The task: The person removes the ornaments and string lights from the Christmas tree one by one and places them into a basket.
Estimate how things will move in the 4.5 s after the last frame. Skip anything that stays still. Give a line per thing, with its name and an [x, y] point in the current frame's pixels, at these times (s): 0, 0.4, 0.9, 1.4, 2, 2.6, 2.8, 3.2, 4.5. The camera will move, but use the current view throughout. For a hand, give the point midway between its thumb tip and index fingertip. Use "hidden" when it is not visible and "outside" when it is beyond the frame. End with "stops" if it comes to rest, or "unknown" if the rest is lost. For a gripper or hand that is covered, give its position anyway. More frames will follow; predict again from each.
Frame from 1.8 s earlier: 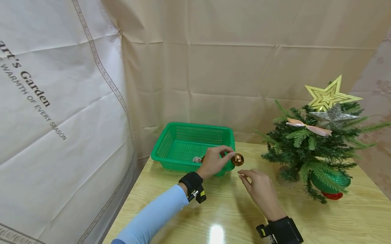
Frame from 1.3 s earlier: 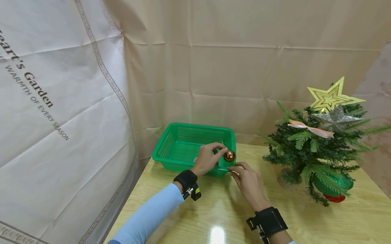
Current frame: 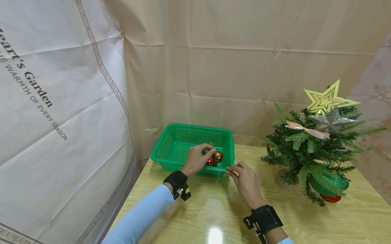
small gold ball ornament: [218, 157] [214, 157] [208, 157] [205, 156] [200, 156] [196, 157] [195, 155] [192, 156] [189, 160]
left hand: [215, 150] [211, 151] [206, 151] [202, 150] [198, 150] [194, 150] [193, 149] [190, 149] [189, 154]

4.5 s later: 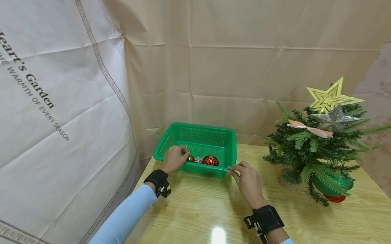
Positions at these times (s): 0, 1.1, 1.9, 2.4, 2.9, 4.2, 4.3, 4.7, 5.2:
pink ribbon bow: [309, 128] [309, 128] [309, 128] [309, 128] [309, 128] [308, 130] [308, 129] [308, 126] [298, 119]
left hand: [190, 153] [189, 157] [188, 157] [218, 143] [279, 125] [294, 129] [295, 129] [294, 126] [285, 122]
right hand: [228, 171] [229, 171] [229, 171] [272, 146] [296, 139] [293, 142] [294, 143] [294, 143] [290, 144]

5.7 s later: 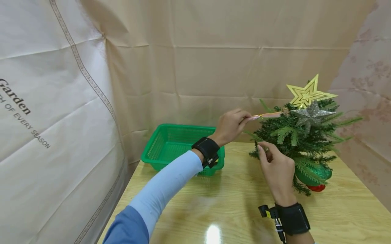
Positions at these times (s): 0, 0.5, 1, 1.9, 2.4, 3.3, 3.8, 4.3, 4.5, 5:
pink ribbon bow: [264, 116] [261, 117] [258, 119] [236, 122] [227, 126] [217, 133] [213, 136] [210, 137] [208, 137] [205, 138]
left hand: [252, 119] [250, 120] [247, 121] [227, 126] [218, 131] [209, 137] [206, 139] [203, 140] [202, 141] [198, 142]
right hand: [258, 146] [221, 170] [218, 168] stops

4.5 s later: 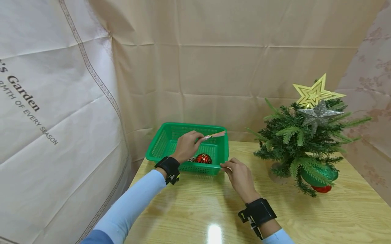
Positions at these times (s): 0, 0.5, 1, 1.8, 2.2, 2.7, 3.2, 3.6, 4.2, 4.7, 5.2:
pink ribbon bow: [213, 136] [209, 137] [203, 139] [199, 142] [196, 142] [194, 145] [190, 146] [188, 147] [186, 150] [184, 154] [184, 156]
left hand: [206, 139] [202, 141] [197, 142] [192, 145] [190, 145] [187, 147] [184, 148] [181, 148] [178, 149] [177, 151] [176, 152]

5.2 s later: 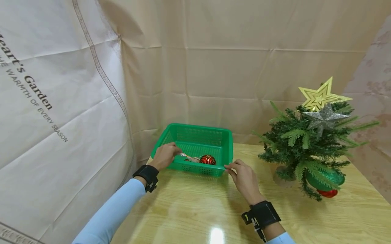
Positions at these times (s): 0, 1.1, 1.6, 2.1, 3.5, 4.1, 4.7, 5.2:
left hand: [181, 153] [180, 155] [186, 153] [230, 161] [278, 175] [277, 177] [274, 177] [274, 178]
right hand: [226, 169] [225, 169] [225, 169] [244, 168] [336, 169] [333, 169] [333, 166] [341, 158]

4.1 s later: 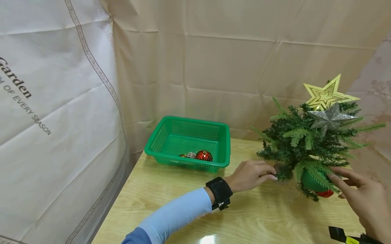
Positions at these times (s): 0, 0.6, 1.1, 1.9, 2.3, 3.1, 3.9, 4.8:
large green glitter ball ornament: [318, 179] [319, 179] [322, 179] [323, 178] [322, 178] [325, 179] [334, 173] [325, 180]
right hand: [333, 170] [333, 167] [342, 160] [342, 157] [336, 159] [342, 161] [351, 149] [344, 161]

